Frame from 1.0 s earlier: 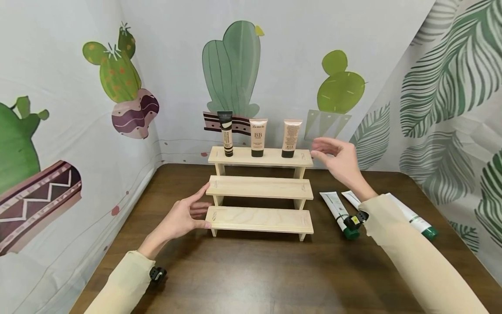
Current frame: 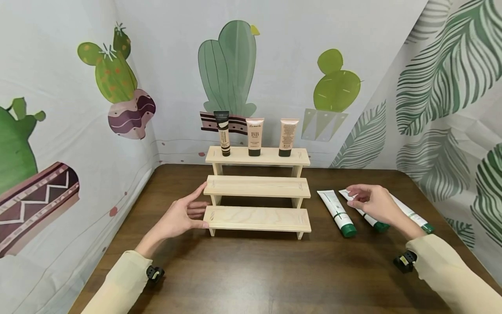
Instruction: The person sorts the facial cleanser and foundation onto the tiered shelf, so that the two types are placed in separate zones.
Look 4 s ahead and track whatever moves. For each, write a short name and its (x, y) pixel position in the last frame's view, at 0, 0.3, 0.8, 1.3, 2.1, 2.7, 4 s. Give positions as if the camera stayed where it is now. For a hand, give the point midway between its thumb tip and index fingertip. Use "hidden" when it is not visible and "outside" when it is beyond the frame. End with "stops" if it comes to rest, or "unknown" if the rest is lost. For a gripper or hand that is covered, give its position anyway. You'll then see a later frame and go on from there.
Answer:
right hand: (349, 197) (350, 206) (345, 207) (342, 211) (347, 216) (342, 216) (343, 220)

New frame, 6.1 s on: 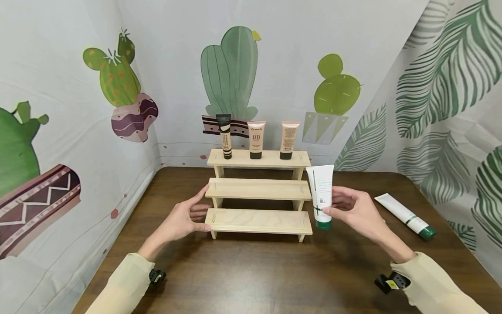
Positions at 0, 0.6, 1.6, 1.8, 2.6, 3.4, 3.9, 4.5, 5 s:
white cleanser tube with green cap: (322, 196) (297, 187) (249, 171) (243, 169) (230, 166) stops
right hand: (325, 200) (299, 191) (250, 176) (244, 173) (232, 170) (230, 169) (232, 171) (279, 192) (332, 204)

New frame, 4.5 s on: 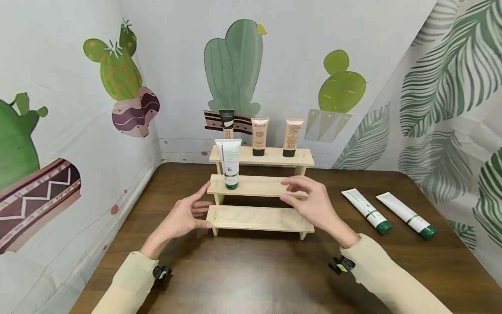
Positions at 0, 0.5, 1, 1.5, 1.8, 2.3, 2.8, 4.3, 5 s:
white cleanser tube with green cap: (366, 210) (366, 210) (366, 210) (368, 210) (368, 210) (366, 211) (361, 214) (356, 207) (350, 199)
right hand: (282, 190) (335, 203) (370, 207) (373, 208) (372, 208) (369, 210) (366, 212) (360, 207) (354, 200)

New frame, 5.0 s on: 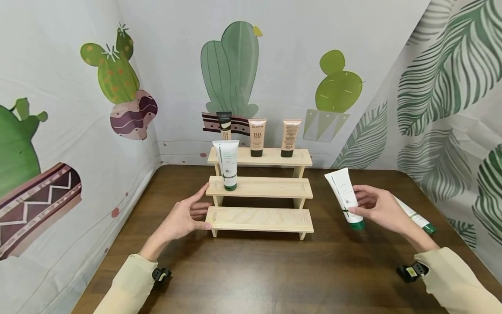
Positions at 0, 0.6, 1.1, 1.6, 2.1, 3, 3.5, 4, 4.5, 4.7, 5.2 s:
white cleanser tube with green cap: (346, 198) (335, 190) (307, 180) (281, 169) (268, 164) (260, 165) stops
right hand: (352, 200) (339, 192) (310, 183) (283, 173) (270, 168) (263, 167) (262, 167) (262, 168) (284, 174) (301, 179) (345, 190)

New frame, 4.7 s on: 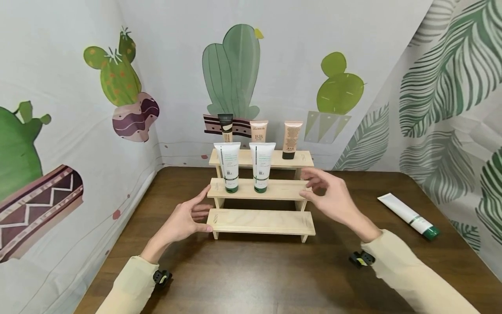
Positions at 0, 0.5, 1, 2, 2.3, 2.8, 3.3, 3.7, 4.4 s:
plain white cleanser tube with green cap: (408, 216) (408, 216) (408, 216) (408, 216) (407, 216) (402, 217) (392, 218) (384, 221) (383, 220)
right hand: (302, 181) (347, 192) (382, 205) (416, 210) (416, 212) (408, 214) (397, 216) (389, 217) (389, 219)

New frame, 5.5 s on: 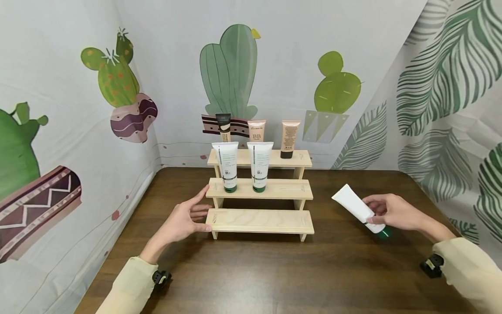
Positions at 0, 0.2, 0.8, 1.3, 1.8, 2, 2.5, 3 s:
plain white cleanser tube with green cap: (360, 210) (356, 210) (346, 203) (336, 188) (318, 172) (309, 167) (296, 163) (292, 165)
right hand: (366, 213) (362, 213) (351, 206) (341, 192) (322, 176) (312, 172) (300, 168) (296, 170)

